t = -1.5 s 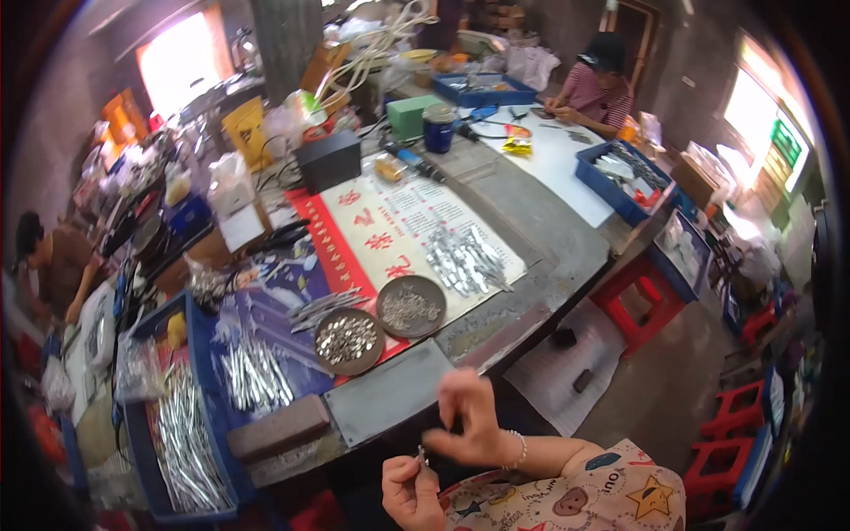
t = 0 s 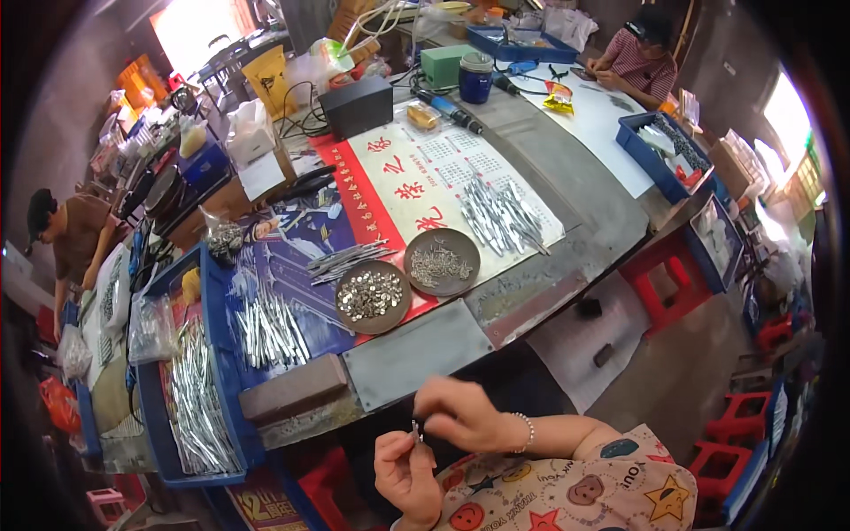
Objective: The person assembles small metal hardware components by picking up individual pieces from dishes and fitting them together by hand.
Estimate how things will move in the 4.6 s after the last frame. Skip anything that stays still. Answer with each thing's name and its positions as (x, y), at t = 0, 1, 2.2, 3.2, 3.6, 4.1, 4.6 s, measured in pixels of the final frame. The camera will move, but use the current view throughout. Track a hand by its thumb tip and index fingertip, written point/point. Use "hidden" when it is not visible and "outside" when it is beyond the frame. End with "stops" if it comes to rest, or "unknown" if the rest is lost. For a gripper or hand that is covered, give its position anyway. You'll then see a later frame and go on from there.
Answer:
slim metal tweezer-like piece: (417, 431) (424, 426) (424, 398) hidden hidden hidden hidden
left hand: (423, 445)/(410, 440) (434, 444)/(418, 437) (415, 413)/(414, 405) (512, 514)/(619, 483) (691, 529)/(684, 526) outside (393, 373)/(435, 354)
right hand: (417, 428)/(420, 412) (420, 445)/(424, 384) (445, 389)/(449, 393) (440, 449)/(443, 443) (447, 465)/(450, 458) (432, 456)/(436, 446) (427, 402)/(408, 395)

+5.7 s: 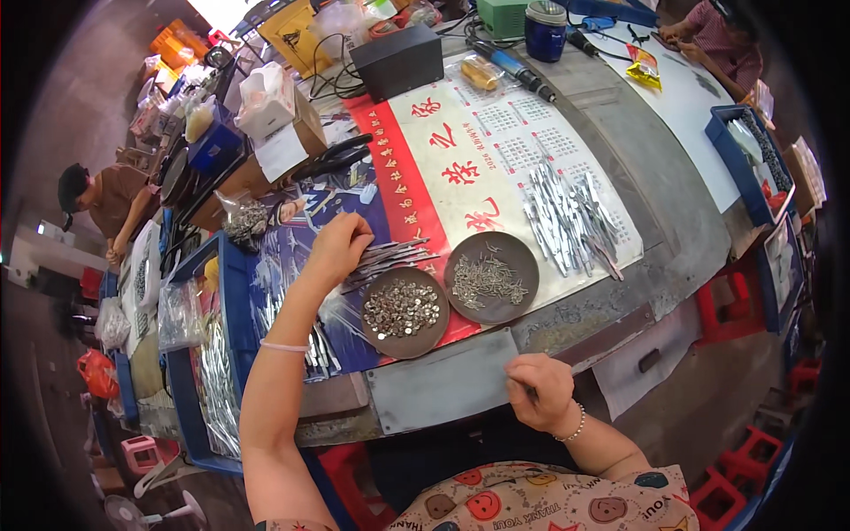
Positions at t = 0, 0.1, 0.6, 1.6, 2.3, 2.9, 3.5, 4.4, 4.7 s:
slim metal tweezer-like piece: hidden hidden (376, 234) (411, 473) (422, 450) (437, 446) (440, 445) (434, 462) (445, 477)
left hand: (367, 238)/(363, 233) (366, 243)/(362, 235) (365, 235)/(357, 232) (411, 487)/(423, 469) (415, 463)/(420, 451) (433, 460)/(440, 451) (437, 458)/(442, 449) (433, 474)/(440, 465) (442, 486)/(448, 481)
right hand: (506, 378)/(512, 372) (506, 378)/(511, 372) (505, 372)/(509, 368) outside (521, 293)/(520, 282) (502, 273)/(507, 274) (496, 256)/(498, 257) (487, 265)/(490, 258) (484, 273)/(489, 266)

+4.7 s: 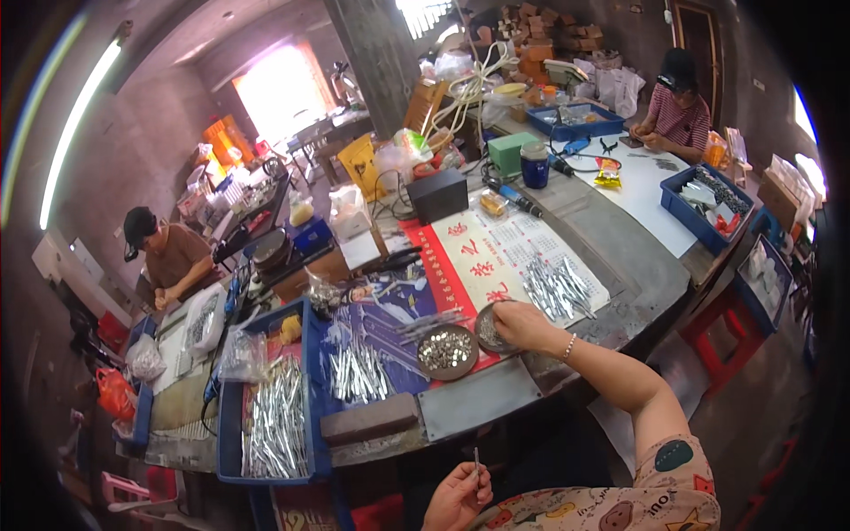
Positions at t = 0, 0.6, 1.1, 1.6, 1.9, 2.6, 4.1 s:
slim metal tweezer-like piece: (477, 465) (460, 435) (448, 433) (453, 437) (457, 429) (495, 456) (427, 422)
left hand: (475, 472)/(479, 469) (458, 449)/(467, 447) (447, 445)/(455, 442) (455, 446)/(455, 451) (462, 440)/(463, 443) (494, 466)/(499, 462) (427, 429)/(417, 424)
right hand: (498, 321)/(502, 318) (478, 388)/(483, 386) (453, 431)/(462, 429) (461, 441)/(464, 435) (467, 433)/(472, 426) (499, 462)/(496, 460) (454, 494)/(429, 467)

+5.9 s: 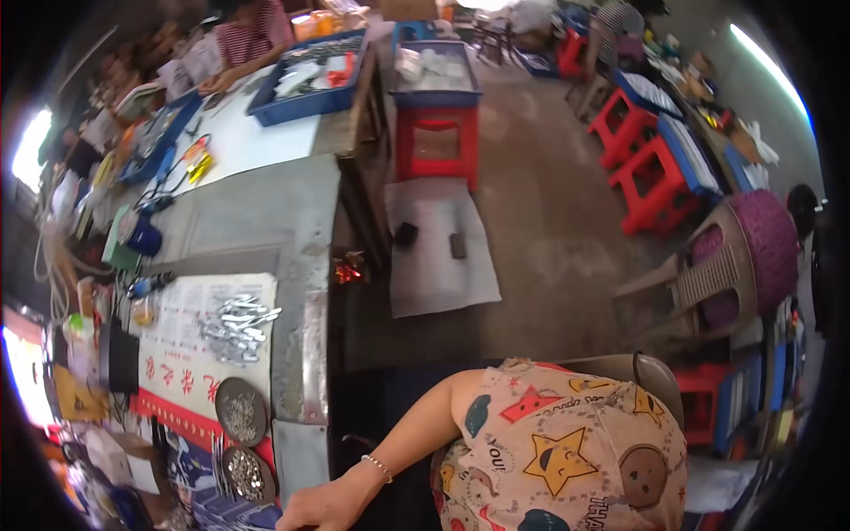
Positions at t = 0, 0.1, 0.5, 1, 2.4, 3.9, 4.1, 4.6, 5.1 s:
left hand: outside outside (286, 515)/(266, 516) (254, 474)/(236, 469) (267, 440)/(247, 426) (370, 518)/(352, 517) (371, 523)/(351, 526) outside outside
right hand: outside outside (261, 527)/(258, 512) (222, 474)/(220, 464) (240, 464)/(229, 454) (358, 518)/(347, 509) (364, 519)/(351, 508) (330, 511)/(327, 504) outside

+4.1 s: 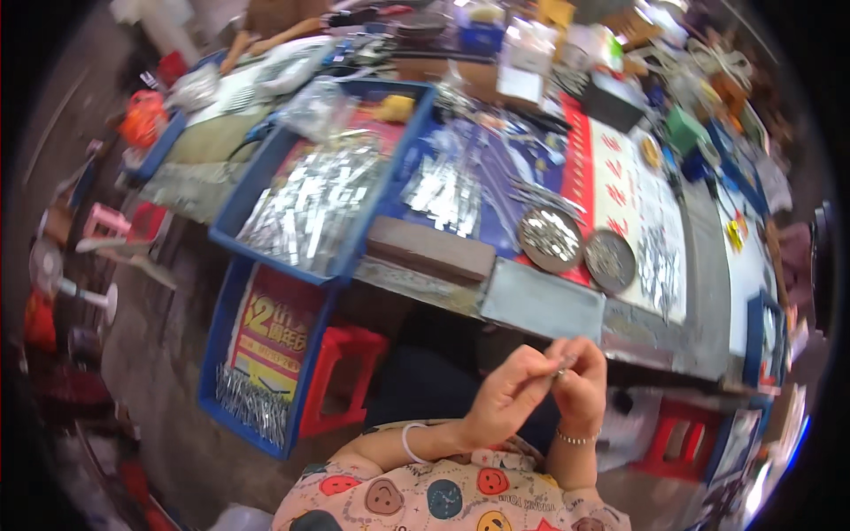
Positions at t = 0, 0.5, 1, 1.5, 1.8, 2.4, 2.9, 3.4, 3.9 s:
slim metal tweezer-like piece: (559, 368) hidden hidden hidden hidden (545, 334) (548, 344) (540, 342) (554, 356)
small metal pin: hidden hidden hidden hidden hidden (552, 334) (549, 351) hidden hidden
left hand: (546, 381)/(560, 366) (547, 369)/(556, 356) (540, 333)/(544, 337) (514, 324)/(517, 316) (514, 348)/(527, 327) (534, 342)/(547, 331) (534, 353)/(545, 344) (524, 357)/(533, 342) (539, 363)/(547, 351)
right hand: (554, 376)/(567, 366) (577, 348)/(576, 344) (524, 322)/(531, 316) (522, 310)/(528, 306) (537, 348)/(536, 341) (558, 350)/(558, 340) (552, 359)/(556, 351) (544, 357)/(550, 353) (556, 368)/(560, 364)

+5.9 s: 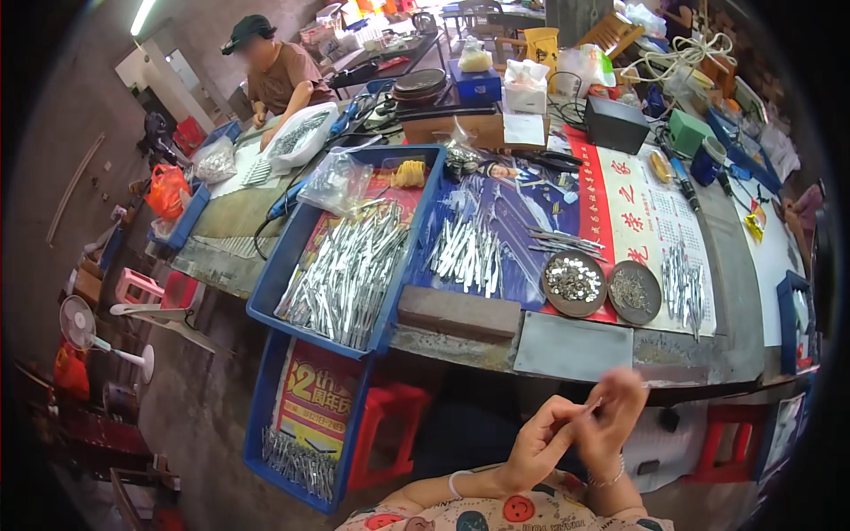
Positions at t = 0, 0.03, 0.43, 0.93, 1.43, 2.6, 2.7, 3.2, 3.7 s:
slim metal tweezer-like piece: (588, 412) (587, 412) (580, 408) (576, 410) hidden (574, 420) (572, 420) (578, 397) (480, 248)
left hand: (575, 430)/(585, 410) (575, 430)/(584, 410) (571, 421)/(575, 407) (559, 428)/(565, 415) (541, 427)/(539, 404) (559, 421)/(569, 415) (560, 423)/(573, 418) (564, 402)/(576, 396) (484, 252)/(480, 245)
right hand: (604, 392)/(630, 369) (601, 391)/(632, 365) (583, 413)/(598, 388) (573, 401)/(571, 409) (543, 409)/(550, 410) (591, 393)/(577, 412) (584, 398)/(576, 413) (592, 385)/(579, 397) (606, 370)/(611, 369)

